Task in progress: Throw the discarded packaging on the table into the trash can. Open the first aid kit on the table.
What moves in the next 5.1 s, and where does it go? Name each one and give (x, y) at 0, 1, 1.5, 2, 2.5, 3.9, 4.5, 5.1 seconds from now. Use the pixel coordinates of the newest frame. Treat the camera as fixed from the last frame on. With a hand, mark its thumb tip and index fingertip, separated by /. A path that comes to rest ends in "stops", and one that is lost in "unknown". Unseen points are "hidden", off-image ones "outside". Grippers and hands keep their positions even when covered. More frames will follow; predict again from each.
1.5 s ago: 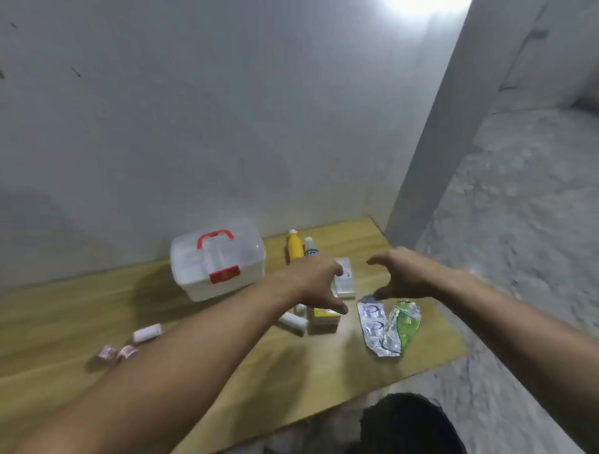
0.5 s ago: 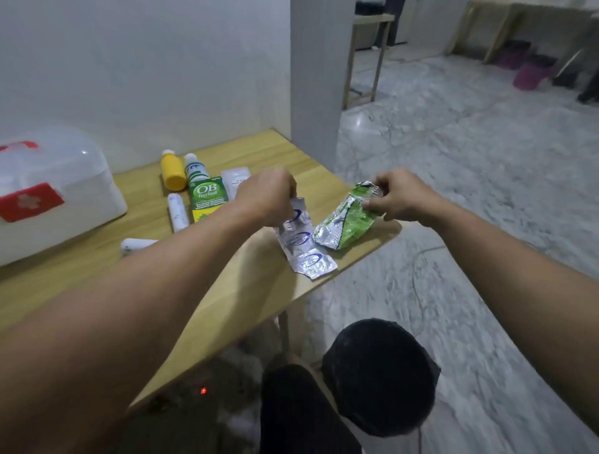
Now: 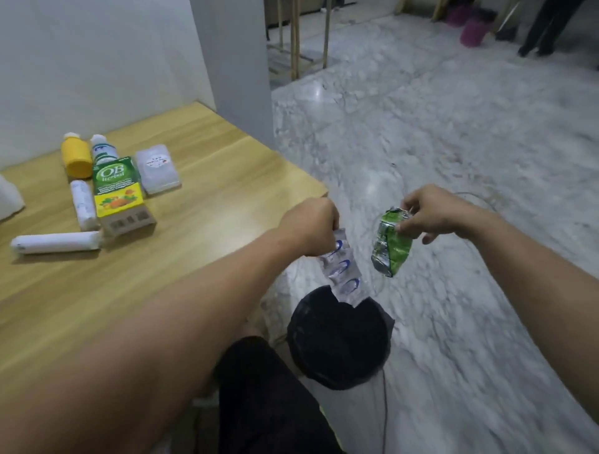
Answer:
silver medicine strip packaging: (343, 271) (336, 349) (336, 349) hidden hidden hidden hidden hidden
translucent first aid kit with red latch: (7, 198) (7, 198) (7, 198) (7, 198) outside outside outside outside
left hand: (326, 241)/(325, 240) (345, 284)/(329, 265) (315, 224)/(301, 212) outside outside outside outside outside
right hand: (400, 231)/(403, 227) (359, 268)/(365, 262) (304, 188)/(309, 178) outside/(5, 162) outside outside outside outside

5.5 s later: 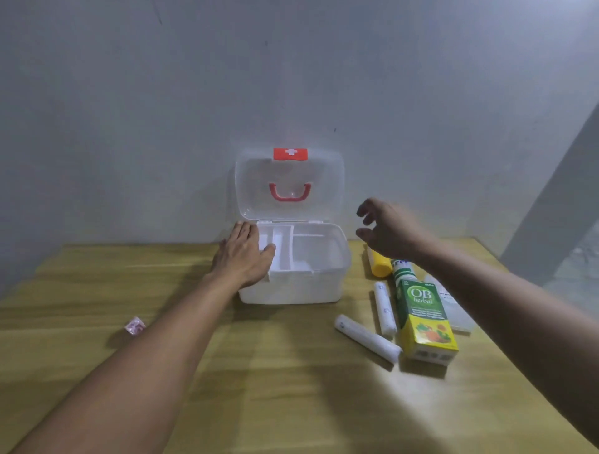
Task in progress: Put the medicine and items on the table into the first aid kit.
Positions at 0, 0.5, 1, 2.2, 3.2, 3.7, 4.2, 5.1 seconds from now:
green and yellow OB Herbal box: (425, 321) (432, 327) (380, 238) (309, 258) (305, 265) stops
flat translucent plastic case: (453, 307) (453, 307) (453, 307) hidden (454, 309) (439, 258) (317, 246) (303, 256)
left hand: (271, 242)/(251, 220) (277, 246)/(279, 225) (275, 247)/(273, 225) stops
right hand: (358, 231)/(358, 214) (408, 329)/(438, 298) (379, 250)/(398, 238) (315, 271)/(318, 245) (429, 298)/(451, 288) (442, 288)/(455, 268) (341, 253)/(325, 234) (310, 266)/(310, 244)

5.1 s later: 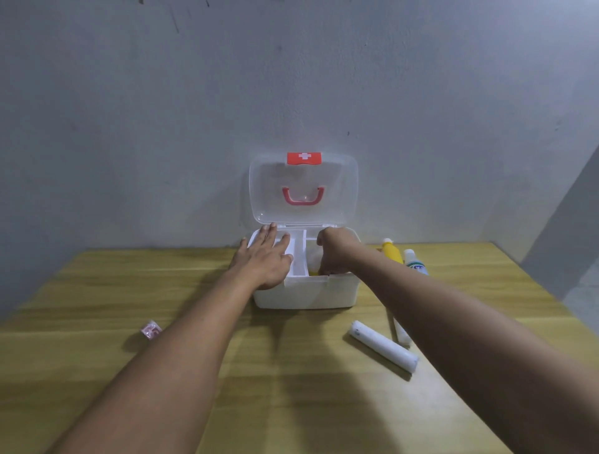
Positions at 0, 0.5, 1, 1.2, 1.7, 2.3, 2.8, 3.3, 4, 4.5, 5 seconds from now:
white bottle with green label: (415, 262) (415, 262) (429, 280) (429, 280) (340, 231) (316, 257) stops
yellow bottle with white cap: (391, 251) (391, 251) (391, 251) (391, 251) (391, 251) (391, 251) (391, 251) (395, 229) (340, 249) (347, 259) (349, 260)
slim white bandage roll: (402, 332) (402, 332) (402, 332) (402, 332) (402, 332) (402, 332) (402, 332) (402, 332) (402, 332) (402, 332) (409, 323)
right hand: (322, 269)/(322, 247) (356, 237)/(355, 226) (413, 277)/(428, 272) (413, 282)/(429, 276) (336, 246)/(339, 223) (316, 274)/(316, 256) (391, 238)/(387, 242) (385, 244)/(390, 239) (335, 270)/(340, 252) (344, 264)/(344, 244) (400, 311)/(408, 305)

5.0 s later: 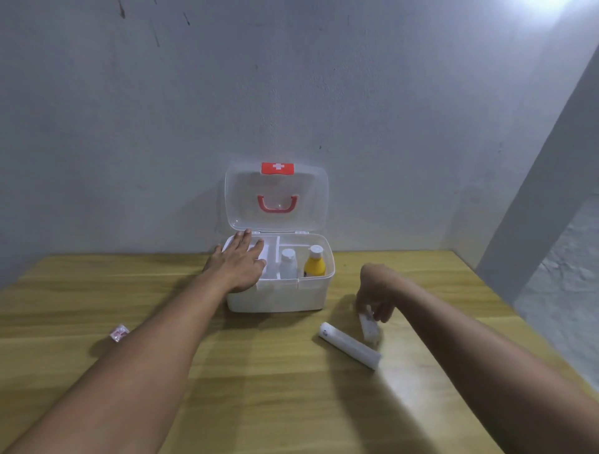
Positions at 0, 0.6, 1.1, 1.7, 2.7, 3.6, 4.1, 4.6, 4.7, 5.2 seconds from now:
slim white bandage roll: (369, 321) (338, 248) (357, 327) (364, 341) hidden hidden hidden hidden hidden hidden
red and white tape rolls: (120, 333) (120, 333) (120, 333) (120, 333) (120, 333) (134, 338) (142, 340) (137, 343) (132, 345) (212, 258)
left hand: (260, 256)/(261, 235) (263, 255)/(263, 235) (260, 256)/(260, 235) (260, 255)/(260, 235) (259, 255)/(259, 234) (220, 246)/(217, 244) (159, 333)/(160, 317) (143, 344)/(153, 328) (138, 347)/(148, 327) (221, 265)/(218, 249)
right hand: (365, 313)/(373, 308) (335, 236)/(330, 219) (343, 308)/(326, 304) (329, 323)/(316, 321) (312, 272)/(307, 271) (292, 242)/(310, 230) (288, 244)/(308, 238) (289, 244)/(306, 239) stops

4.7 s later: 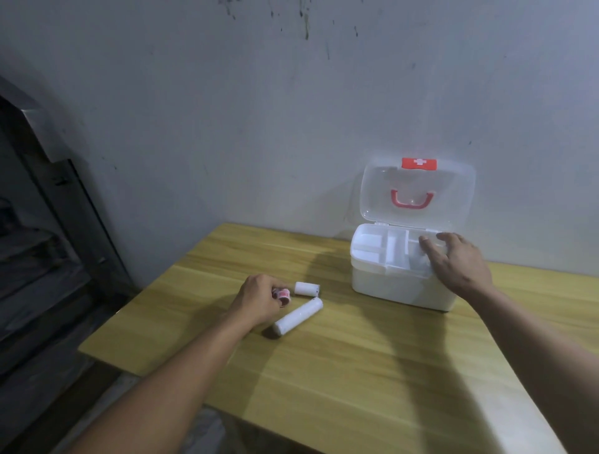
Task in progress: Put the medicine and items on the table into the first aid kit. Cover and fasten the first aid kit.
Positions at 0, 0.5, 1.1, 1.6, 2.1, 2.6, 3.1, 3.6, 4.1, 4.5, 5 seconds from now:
red and white tape rolls: (281, 296) (351, 239) (376, 255) (370, 255) stops
long white bandage roll: (299, 316) (299, 316) (299, 316) (299, 316) (296, 317) (327, 240) (356, 245) (386, 251) (397, 250) stops
short white gauze roll: (307, 289) (307, 289) hidden hidden (311, 292) (333, 231) (377, 237) stops
left hand: (285, 299)/(292, 286) (357, 246)/(355, 232) (372, 252)/(377, 244) (357, 243)/(360, 230) (320, 326)/(314, 289) (338, 245)/(331, 239) (378, 243)/(372, 213) (404, 218)/(387, 228) (391, 201)/(386, 177) (395, 187)/(395, 154) (390, 187)/(391, 174)
right hand: (422, 239)/(438, 238) (421, 239)/(436, 240) (424, 238)/(436, 240) (425, 237)/(435, 241) (424, 238)/(434, 244) (424, 238)/(434, 243) (425, 237)/(435, 242) (425, 237)/(435, 241) (424, 239)/(434, 241) (425, 237)/(436, 237) (459, 210)/(480, 180)

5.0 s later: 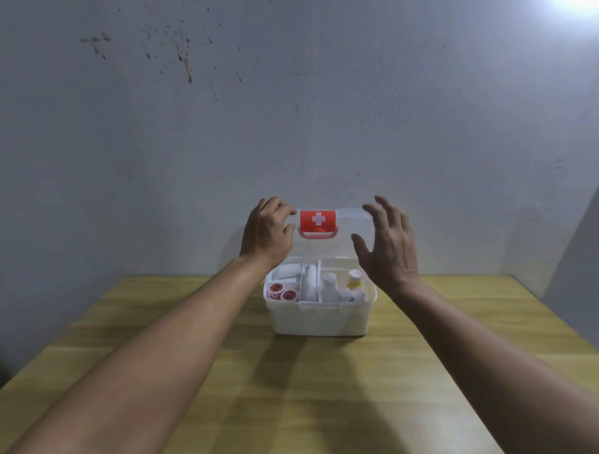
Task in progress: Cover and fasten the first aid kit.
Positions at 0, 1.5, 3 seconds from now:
translucent first aid kit with red latch: (320, 273) (320, 293) (319, 276)
left hand: (292, 223)/(291, 210) (308, 320)/(298, 279) (303, 301)/(291, 249)
right hand: (356, 238)/(367, 209) (336, 317)/(343, 278) (355, 302)/(352, 255)

